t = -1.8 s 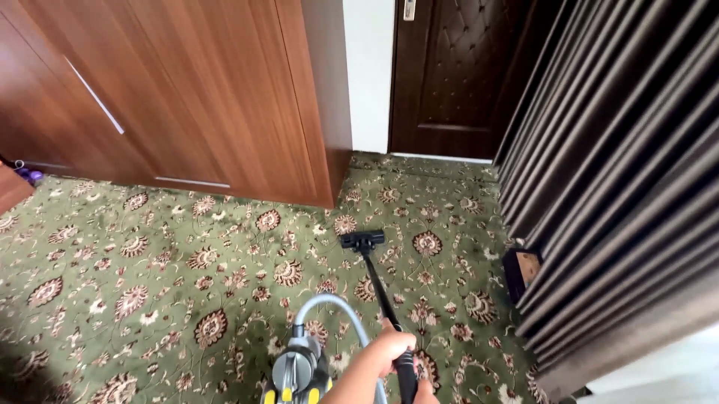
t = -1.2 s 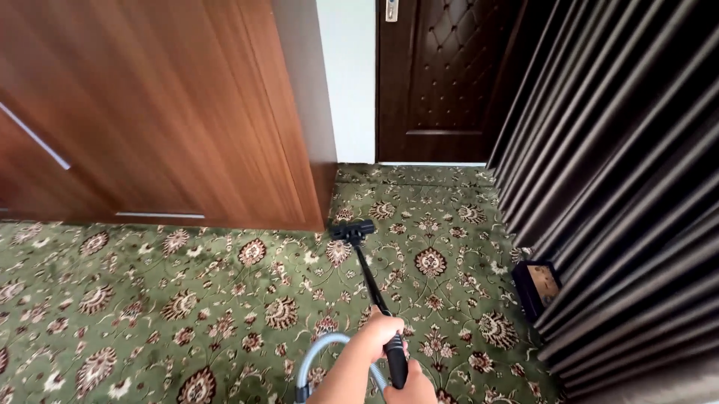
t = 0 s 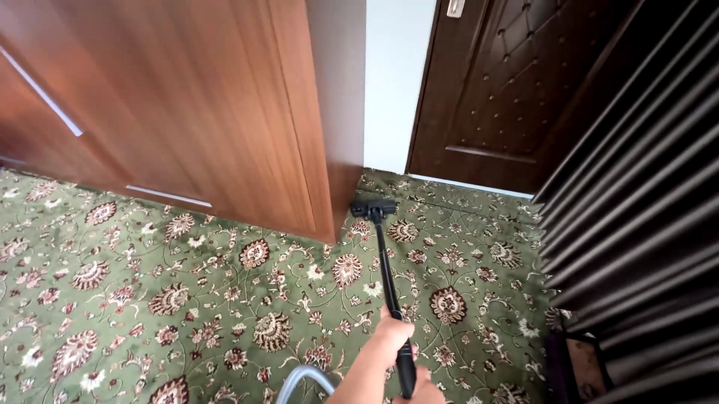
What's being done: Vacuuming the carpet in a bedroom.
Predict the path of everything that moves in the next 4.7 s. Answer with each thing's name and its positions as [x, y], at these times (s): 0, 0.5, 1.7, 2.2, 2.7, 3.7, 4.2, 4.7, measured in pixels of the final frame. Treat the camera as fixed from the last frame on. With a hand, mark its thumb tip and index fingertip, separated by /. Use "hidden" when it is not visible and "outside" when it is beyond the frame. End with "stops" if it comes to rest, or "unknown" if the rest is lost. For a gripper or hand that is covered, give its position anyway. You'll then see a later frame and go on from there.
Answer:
black vacuum wand with floor nozzle: [389, 286] outside [254, 332] [252, 297] [235, 402] outside [61, 396] outside
left hand: [411, 332]/[393, 308] outside [300, 352]/[282, 337] [291, 328]/[270, 317] outside outside [134, 366]/[139, 366] [66, 332]/[68, 332]
right hand: [400, 399]/[416, 365] outside outside [315, 395]/[312, 353] outside outside outside outside/[65, 386]

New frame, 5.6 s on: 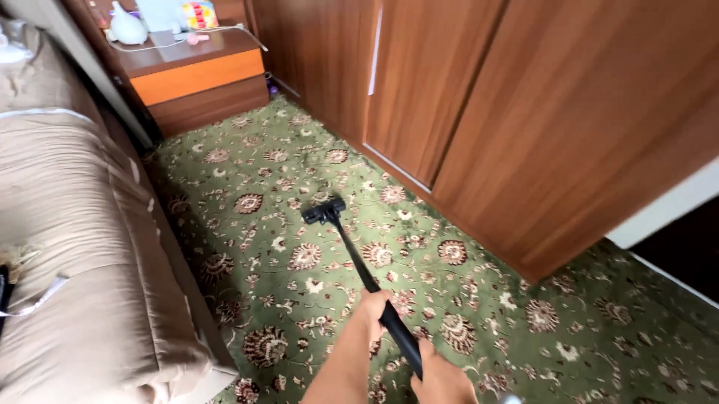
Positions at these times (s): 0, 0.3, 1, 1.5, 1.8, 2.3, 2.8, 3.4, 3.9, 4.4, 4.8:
black vacuum wand with floor nozzle: [363, 272] [417, 323] outside [451, 352] [419, 282] [394, 220] [397, 244] [478, 390] outside outside [479, 343]
left hand: [390, 298]/[381, 294] [458, 362]/[435, 343] outside [478, 377]/[458, 358] [439, 299]/[428, 293] [414, 234]/[412, 233] [425, 276]/[411, 267] outside/[496, 403] outside outside [495, 364]/[485, 356]
right hand: [416, 376]/[424, 343] outside outside outside [449, 379]/[466, 357] [411, 286]/[428, 270] [429, 340]/[443, 320] outside outside outside outside

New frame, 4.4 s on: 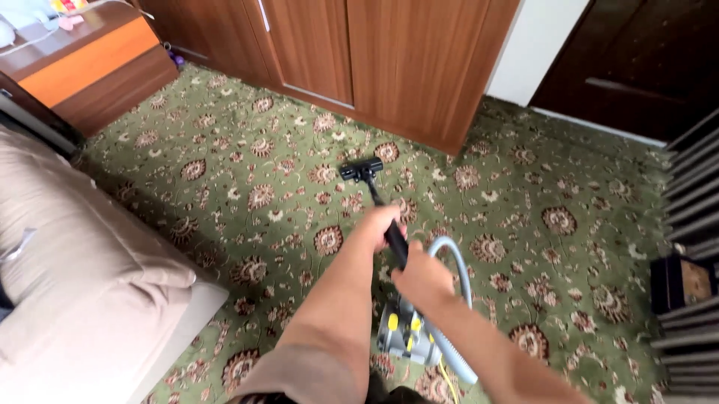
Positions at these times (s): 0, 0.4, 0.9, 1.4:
black vacuum wand with floor nozzle: [379, 204] [379, 169] [374, 142] [385, 181]
left hand: [400, 214]/[396, 215] [398, 184]/[393, 184] [399, 159]/[387, 155] [413, 197]/[398, 193]
right hand: [398, 272]/[414, 254] [398, 230]/[412, 217] [400, 199]/[413, 186] [423, 254]/[431, 230]

